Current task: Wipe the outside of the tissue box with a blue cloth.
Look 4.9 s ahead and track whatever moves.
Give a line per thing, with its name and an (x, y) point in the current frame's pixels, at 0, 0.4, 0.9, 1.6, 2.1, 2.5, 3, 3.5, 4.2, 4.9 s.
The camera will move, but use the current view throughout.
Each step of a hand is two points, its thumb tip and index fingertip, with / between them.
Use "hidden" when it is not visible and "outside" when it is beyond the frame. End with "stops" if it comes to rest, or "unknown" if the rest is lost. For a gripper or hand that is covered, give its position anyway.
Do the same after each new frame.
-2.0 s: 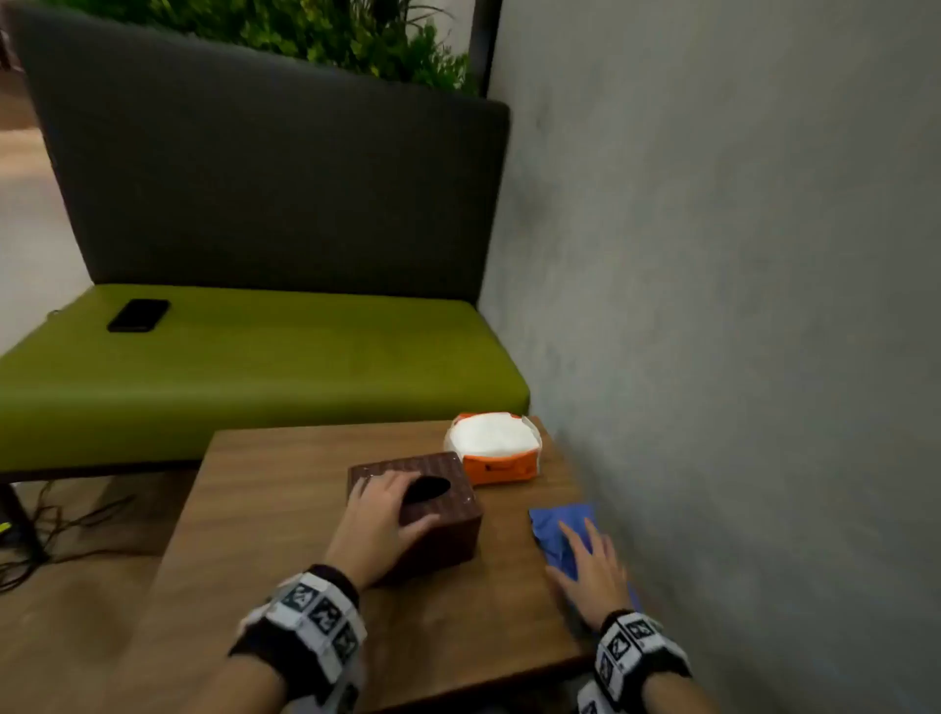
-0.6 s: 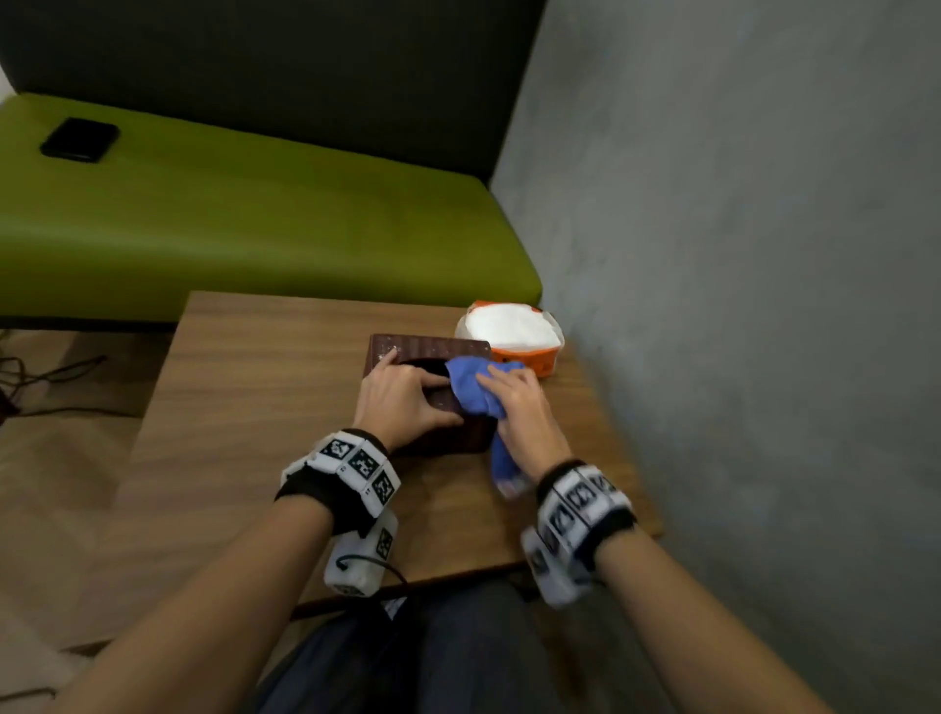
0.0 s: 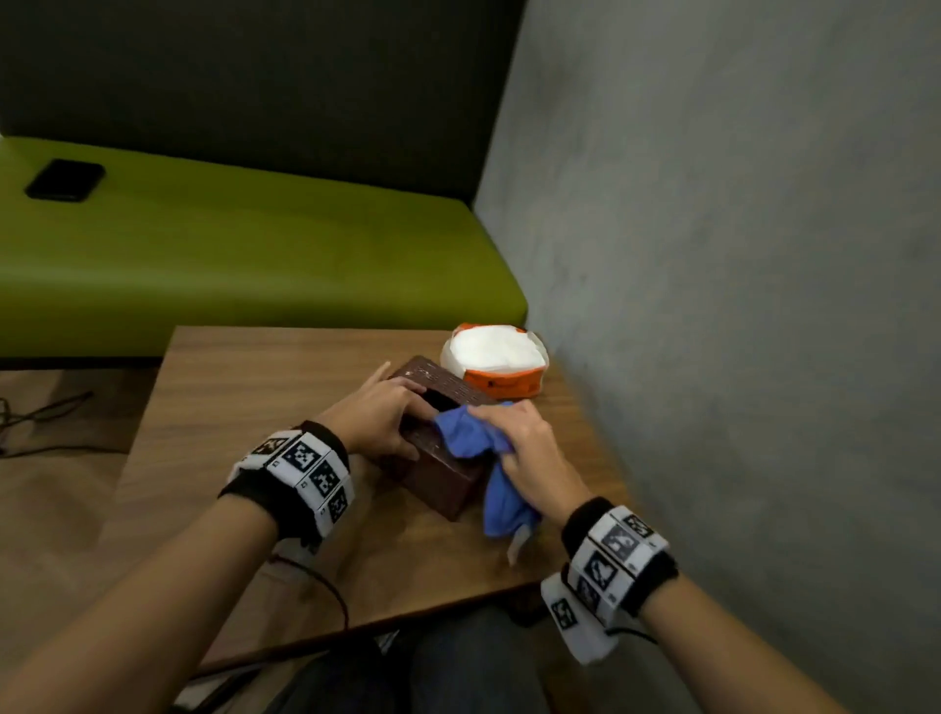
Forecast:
brown woven tissue box cover: (438, 437) (430, 440) (439, 436) (447, 429) (450, 432) (450, 439) (458, 439) (454, 447) (475, 456) (457, 463)
blue cloth: (491, 461) (467, 431) (467, 466) (483, 454) (520, 461) (500, 443) (514, 489) (519, 460) (526, 470) (520, 476)
left hand: (427, 458)/(447, 421) (469, 473)/(465, 406) (462, 492)/(464, 446) (485, 481)/(478, 417) (461, 470)/(464, 417) (460, 470)/(464, 416) (442, 475)/(458, 418) (517, 485)/(489, 437) (484, 504)/(490, 464) (508, 501)/(490, 451)
right hand: (509, 444)/(479, 404) (444, 424)/(435, 388) (463, 451)/(449, 431) (483, 433)/(473, 406) (536, 438)/(513, 402) (506, 445)/(485, 401) (526, 461)/(498, 422) (529, 453)/(510, 415) (526, 449)/(505, 420) (532, 458)/(506, 415)

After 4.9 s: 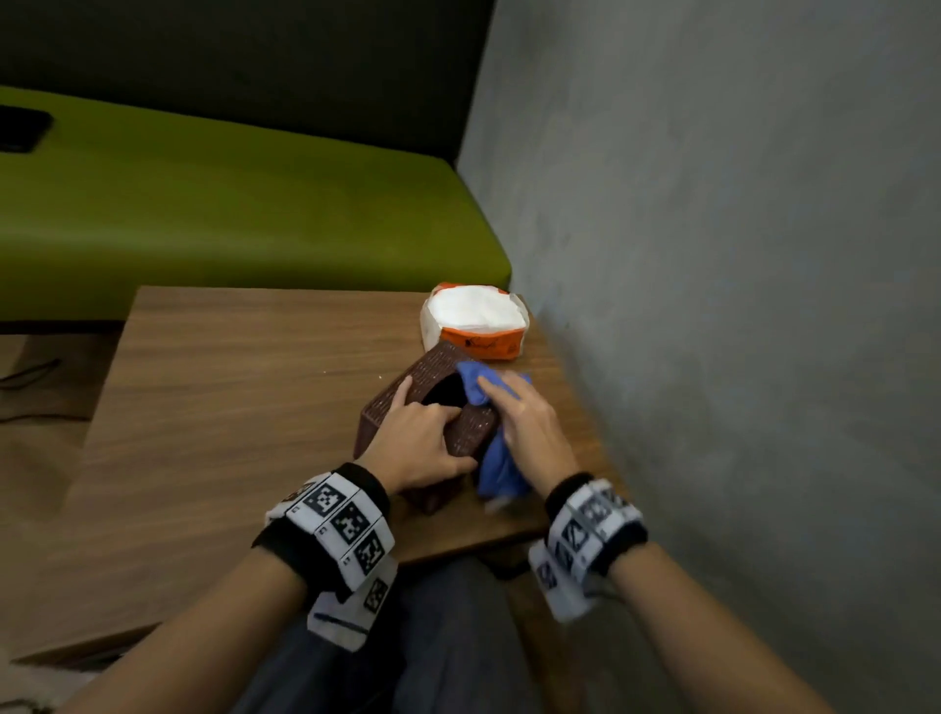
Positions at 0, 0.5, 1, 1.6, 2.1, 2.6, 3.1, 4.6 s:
brown woven tissue box cover: (432, 421) (431, 413) (431, 415) (431, 397) (443, 406) (428, 382) (458, 404) (460, 406)
blue cloth: (497, 434) (484, 423) (507, 444) (488, 444) (501, 451) (518, 468) (520, 427) (501, 380)
left hand: (483, 457)/(467, 410) (454, 444)/(447, 421) (440, 441)/(450, 397) (496, 445)/(470, 413) (470, 453)/(468, 416) (452, 445)/(444, 356) (470, 395)/(457, 360) (470, 428)/(425, 325)
right hand: (509, 417)/(483, 374) (494, 461)/(461, 416) (523, 427)/(495, 388) (504, 447)/(479, 412) (506, 423)/(482, 393) (535, 428)/(518, 399) (539, 402)/(529, 371) (502, 373)/(482, 345)

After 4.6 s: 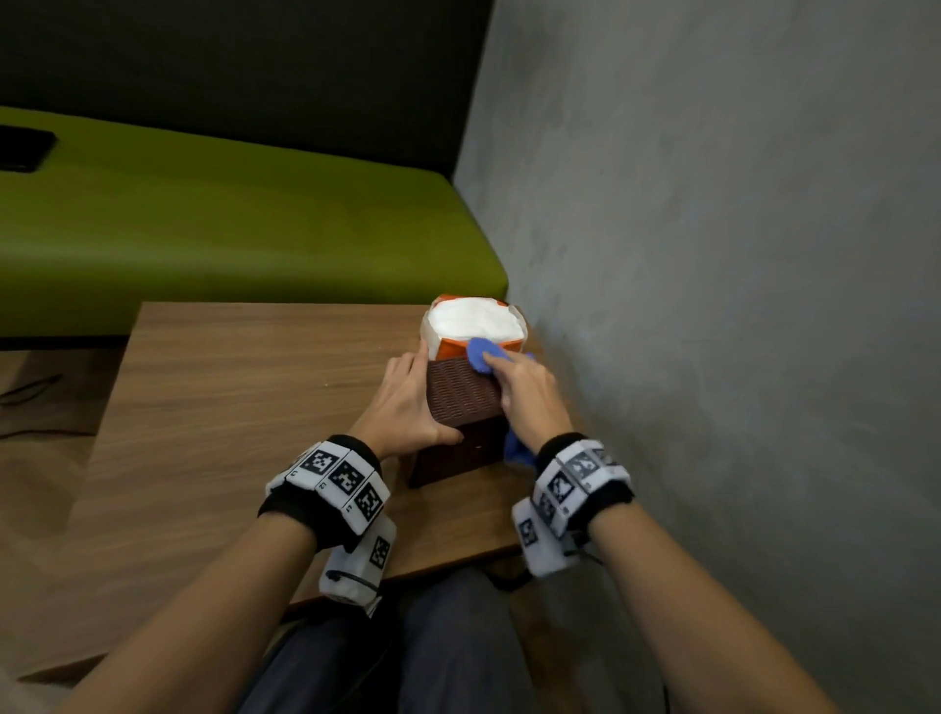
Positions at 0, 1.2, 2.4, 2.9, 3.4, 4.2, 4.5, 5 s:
brown woven tissue box cover: (460, 417) (454, 422) (466, 402) (472, 399) (478, 383) (460, 416) stops
blue cloth: (500, 390) (523, 435) (487, 421) (519, 401) (521, 417) (505, 424) (485, 434) (510, 397)
left hand: (470, 438)/(425, 337) (426, 450)/(431, 352) (474, 406)/(445, 332) (481, 409)/(450, 330) (464, 419)/(435, 342) (456, 438)/(441, 354) (447, 433)/(443, 358) (454, 432)/(449, 356)
right hand: (501, 383)/(480, 356) (530, 385)/(524, 359) (491, 384)/(467, 348) (517, 355)/(496, 330) (540, 358)/(527, 333) (512, 390)/(495, 366) (497, 411)/(474, 373) (509, 391)/(494, 368)

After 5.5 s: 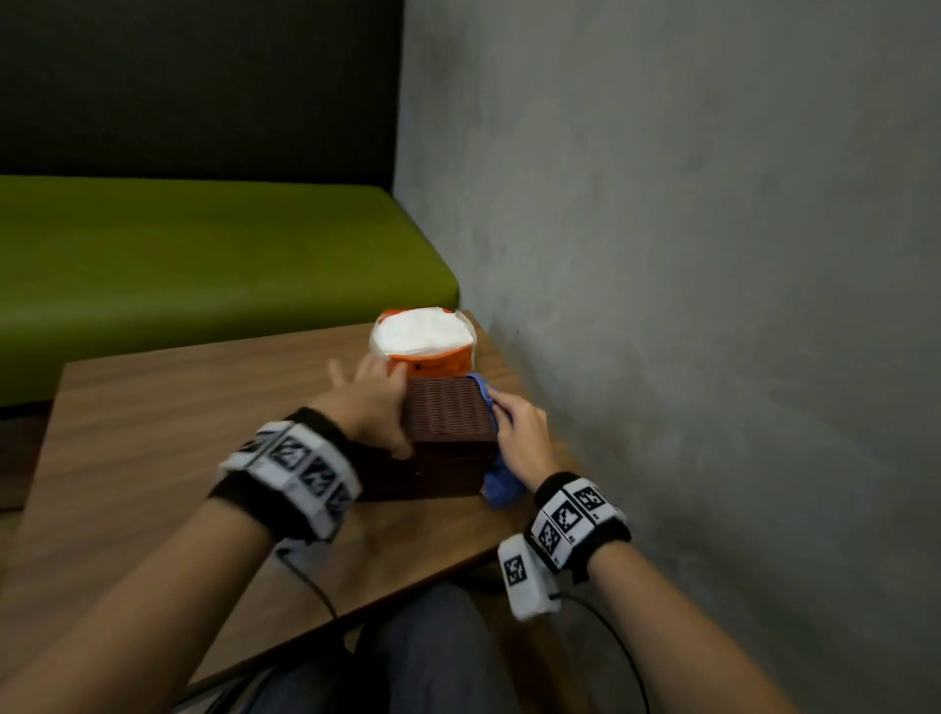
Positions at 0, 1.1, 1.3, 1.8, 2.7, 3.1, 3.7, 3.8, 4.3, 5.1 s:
brown woven tissue box cover: (429, 436) (434, 404) (429, 407) (409, 414) (425, 449) (432, 446) (429, 437) (424, 438) stops
blue cloth: (497, 450) (456, 387) (466, 403) (462, 460) (486, 416) (486, 418) (446, 437) (453, 431) (452, 414) (484, 459)
flat dark tissue box base: (423, 470) hidden hidden hidden (425, 425) (430, 423) (429, 411) (423, 415) stops
left hand: (409, 454)/(406, 364) (434, 443)/(398, 340) (450, 430)/(406, 338) (449, 425)/(412, 336) (393, 401)/(366, 409) (426, 481)/(376, 388) (407, 472)/(366, 383) (407, 476)/(368, 383) (408, 476)/(370, 384) (411, 465)/(389, 370)
right hand: (496, 407)/(482, 396) (477, 395)/(449, 363) (474, 382)/(452, 349) (479, 411)/(467, 384) (456, 409)/(439, 378) (443, 404)/(429, 371) (413, 461)/(380, 434) (465, 430)/(431, 401) (420, 410)/(397, 382) (494, 440)/(458, 413)

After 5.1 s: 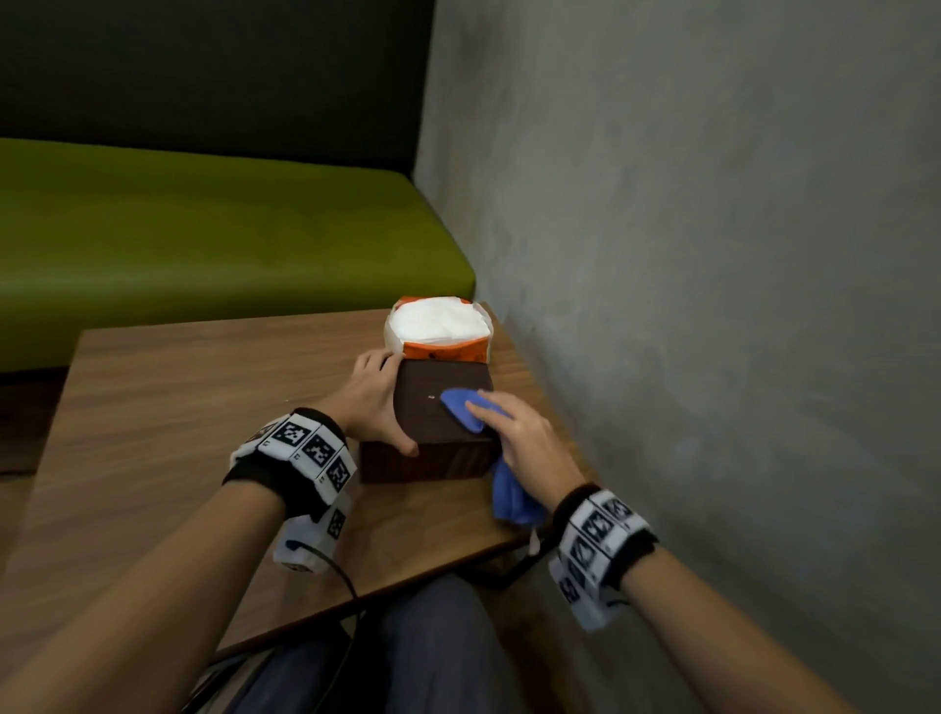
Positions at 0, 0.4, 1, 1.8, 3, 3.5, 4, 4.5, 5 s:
brown woven tissue box cover: (431, 427) (417, 426) (422, 435) (418, 382) (409, 408) (411, 421) (409, 426) (402, 429) (413, 427)
blue cloth: (497, 453) (491, 451) (482, 407) (496, 400) (479, 368) (452, 387) (441, 392) (441, 386) (541, 457)
flat dark tissue box base: (437, 399) (423, 401) (428, 408) (416, 415) hidden hidden hidden hidden hidden
left hand: (425, 455)/(405, 357) (407, 463)/(394, 360) (408, 466)/(392, 362) (337, 320)/(353, 346) (407, 417)/(343, 335) (416, 450)/(370, 364) (408, 449)/(375, 372) (405, 453)/(370, 367) (402, 457)/(370, 364)
right hand: (508, 435)/(473, 405) (498, 439)/(468, 403) (492, 407)/(476, 376) (503, 360)/(489, 333) (498, 403)/(480, 355) (473, 419)/(446, 384) (395, 395)/(373, 358) (441, 371)/(413, 346) (539, 408)/(523, 390)

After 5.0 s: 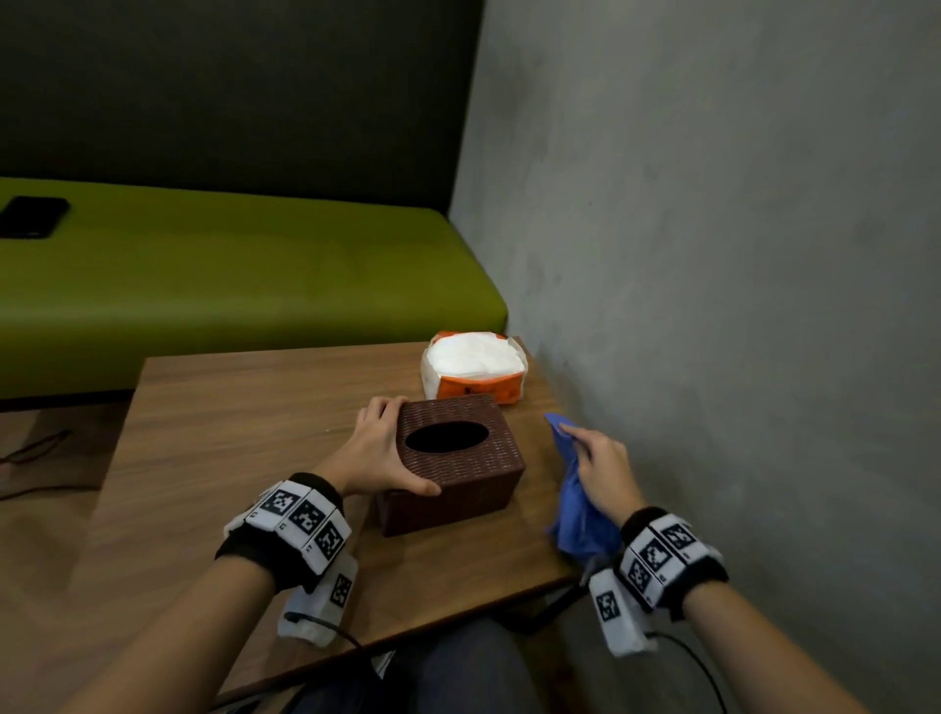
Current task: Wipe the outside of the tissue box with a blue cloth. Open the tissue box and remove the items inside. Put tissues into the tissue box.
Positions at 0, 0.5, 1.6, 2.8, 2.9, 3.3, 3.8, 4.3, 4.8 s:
brown woven tissue box cover: (451, 462) (448, 459) (460, 441) (475, 441) (473, 442) (447, 454) stops
blue cloth: (578, 498) (569, 471) stops
flat dark tissue box base: hidden hidden (436, 509) (316, 479) stops
left hand: (442, 492)/(410, 398) (441, 486)/(415, 395) (416, 539)/(395, 434) (443, 412)/(408, 375) (425, 431)/(407, 389) (386, 411)/(374, 403) (450, 377)/(429, 334) (458, 383)/(436, 353) (459, 388)/(438, 350)
right hand: (575, 446)/(559, 427) (469, 423)/(465, 416) (473, 467)/(487, 431) (534, 411)/(542, 408) (529, 423)/(524, 408) (519, 399)/(519, 395) (506, 351)/(511, 355) (475, 375)/(494, 360) (472, 366)/(500, 355)

